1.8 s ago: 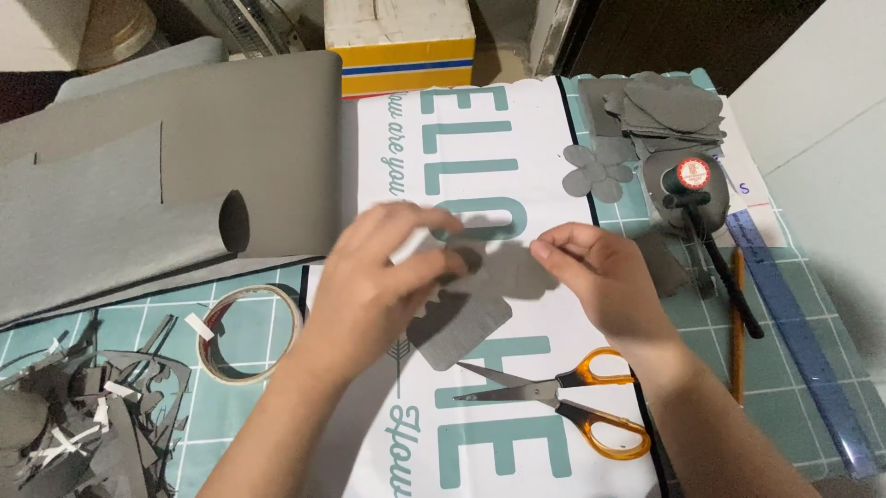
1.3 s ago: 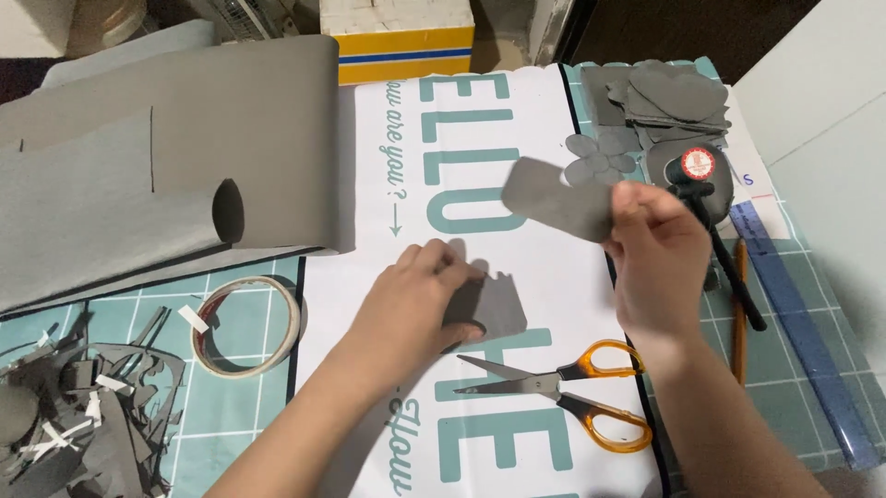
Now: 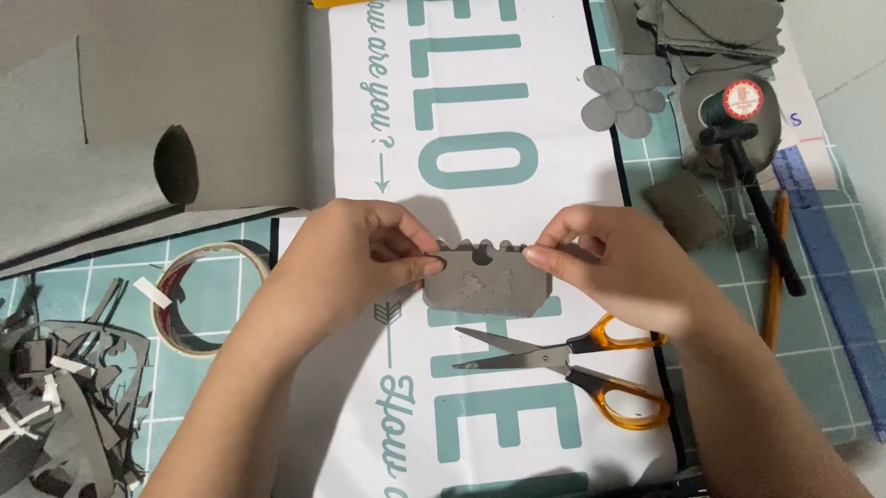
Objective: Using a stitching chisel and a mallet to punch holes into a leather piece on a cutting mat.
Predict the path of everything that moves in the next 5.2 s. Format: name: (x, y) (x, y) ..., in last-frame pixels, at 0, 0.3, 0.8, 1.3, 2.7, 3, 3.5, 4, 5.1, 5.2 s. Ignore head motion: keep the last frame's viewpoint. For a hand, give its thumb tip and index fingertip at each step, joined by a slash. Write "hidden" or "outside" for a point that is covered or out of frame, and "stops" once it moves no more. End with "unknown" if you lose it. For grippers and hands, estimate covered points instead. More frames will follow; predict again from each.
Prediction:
left hand: (431, 276)/(433, 256) (429, 271)/(434, 271) (431, 274)/(436, 272) (430, 271)/(437, 271) (436, 280)/(438, 278) (435, 281)/(437, 279) (435, 287)/(437, 285) (434, 284)/(436, 285) (456, 283)/(442, 292) (456, 282)/(442, 290)
right hand: (545, 256)/(545, 264) (525, 264)/(541, 280) (526, 271)/(539, 279) (530, 273)/(540, 283) (529, 273)/(542, 283) (528, 276)/(543, 279) (524, 277)/(537, 279) (528, 278)/(535, 276) (532, 294)/(535, 268) (531, 296)/(536, 272)

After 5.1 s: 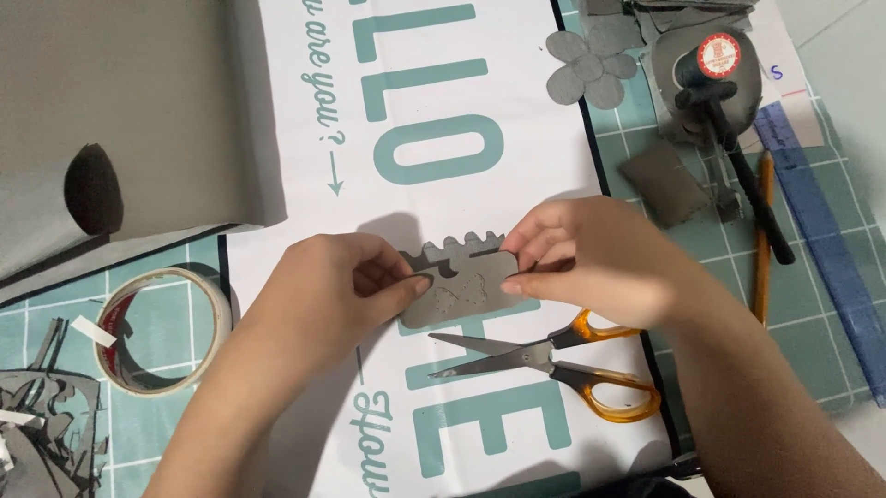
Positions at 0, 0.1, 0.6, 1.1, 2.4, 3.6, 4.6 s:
left hand: (423, 288)/(409, 298) (423, 286)/(409, 296) (428, 288)/(412, 299) (424, 283)/(413, 293) (418, 292)/(413, 293) (401, 286)/(387, 291) (395, 294)/(380, 302)
right hand: (506, 291)/(509, 261) (505, 292)/(510, 264) (509, 296)/(512, 263) (506, 296)/(510, 263) (512, 296)/(513, 287) stops

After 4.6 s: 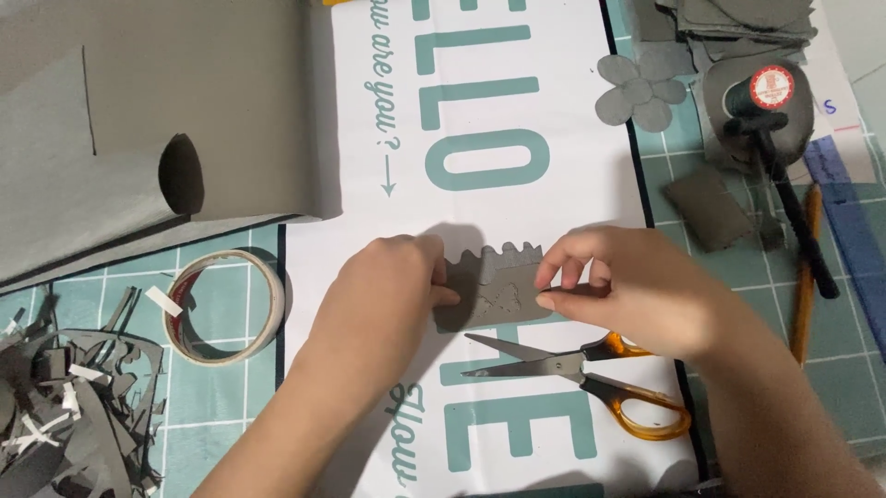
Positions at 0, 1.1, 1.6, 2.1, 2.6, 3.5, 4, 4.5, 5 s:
grey notched leather piece with bow: (493, 296) (498, 298) (502, 290) (491, 302) (497, 300) (511, 299) (524, 256) (502, 243) (504, 235)
grey scalloped leather piece: (491, 259) (491, 259) (491, 259) (491, 259) (491, 259) (502, 260) (511, 214) (499, 208) (499, 187)
left hand: (435, 296)/(422, 302) (426, 358)/(462, 329) (463, 362)/(497, 310) (489, 390)/(490, 326) (471, 374)/(463, 304) (483, 355)/(469, 240) (485, 264)/(464, 290) (494, 275)/(473, 244) (452, 212)/(480, 224)
right hand: (546, 304)/(547, 298) (544, 306)/(546, 299) (526, 322)/(559, 286) (544, 303)/(573, 292) (527, 294)/(572, 285) (539, 319)/(539, 258) (576, 212)/(560, 217) (515, 277)/(523, 236) (560, 204)/(535, 215)

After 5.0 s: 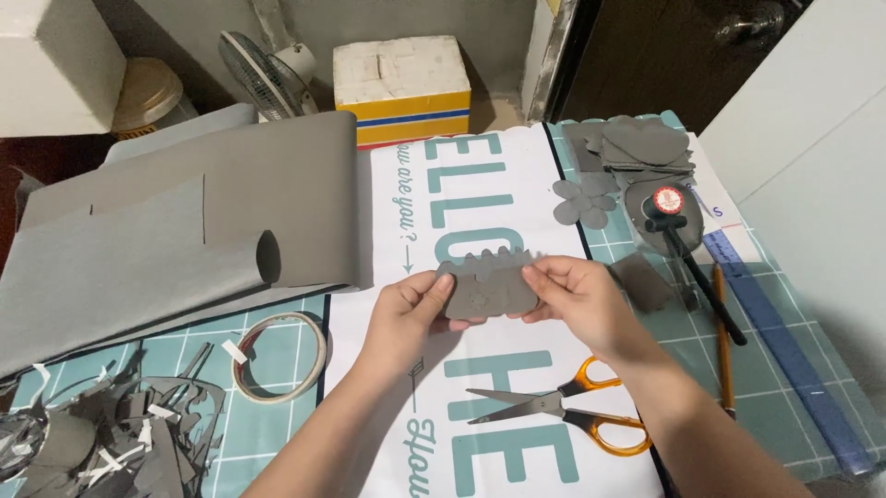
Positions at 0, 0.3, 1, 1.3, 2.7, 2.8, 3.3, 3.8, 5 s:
grey notched leather piece with bow: (490, 293) (486, 290) (495, 325) (522, 318) (517, 341) stops
grey scalloped leather piece: (486, 264) (482, 261) (484, 293) (507, 289) (500, 309) stops
orange-handled scissors: (551, 403) (551, 403) (551, 403) (568, 416) (659, 363) stops
black mallet: (696, 273) (696, 273) (696, 273) (696, 273) (696, 273) (696, 273) (693, 273) (736, 255) (787, 299)
metal pronged stitching chisel: (682, 281) (682, 281) (682, 281) (682, 281) (682, 281) (682, 281) (682, 281) (682, 281) (703, 272)
left hand: (454, 276)/(473, 286) (449, 273)/(470, 293) (454, 328)/(452, 305) (494, 343)/(503, 301) (478, 343)/(487, 334) (486, 350)/(485, 338) (484, 340)/(492, 323) (484, 341)/(492, 325) (487, 344)/(490, 316)
right hand: (526, 271)/(511, 280) (522, 295)/(519, 297) (558, 319)/(560, 308) (590, 459)/(589, 391) (661, 271)/(678, 284) (707, 272)/(700, 264) (669, 238)/(689, 247) (749, 209)/(734, 217) (722, 297)/(763, 290)

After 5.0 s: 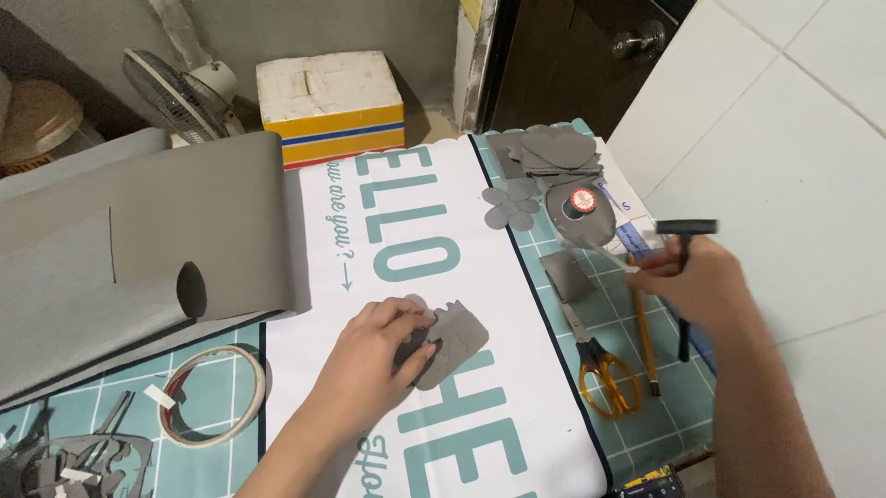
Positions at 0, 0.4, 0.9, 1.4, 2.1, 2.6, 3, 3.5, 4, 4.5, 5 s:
grey notched leather piece with bow: (453, 346) (451, 346) (420, 369) (420, 369) (450, 337) (444, 349) (443, 344) (440, 340) (436, 334) stops
grey scalloped leather piece: (439, 317) (438, 317) (422, 331) (422, 331) (430, 339) (422, 360) (421, 359) (419, 358) (417, 353) stops
black mallet: (685, 277) (781, 289) (549, 330) (440, 379) (503, 262) (470, 255) (467, 256) (463, 252) (463, 251) (478, 254) (477, 253)
metal pronged stitching chisel: (619, 260) (698, 292) (524, 289) (415, 309) (492, 279) (467, 285) (468, 287) (470, 289) (470, 293) (477, 300) (477, 298)
left hand: (430, 349)/(431, 322) (422, 348)/(433, 311) (422, 347)/(439, 309) (424, 327)/(426, 328) (480, 404)/(464, 351) (493, 423)/(466, 366) (492, 415)/(465, 366) (491, 404)/(461, 364) (477, 385)/(458, 365) (473, 382)/(456, 358) (468, 380)/(454, 356)
right hand: (634, 281)/(666, 271) (712, 271)/(766, 285) (565, 283)/(574, 287) (457, 348)/(508, 340) (504, 249)/(527, 239) (468, 264)/(504, 254) (468, 268)/(498, 255) (472, 270)/(500, 261) (469, 277)/(500, 263) (481, 283)/(514, 265) (479, 283)/(514, 265)

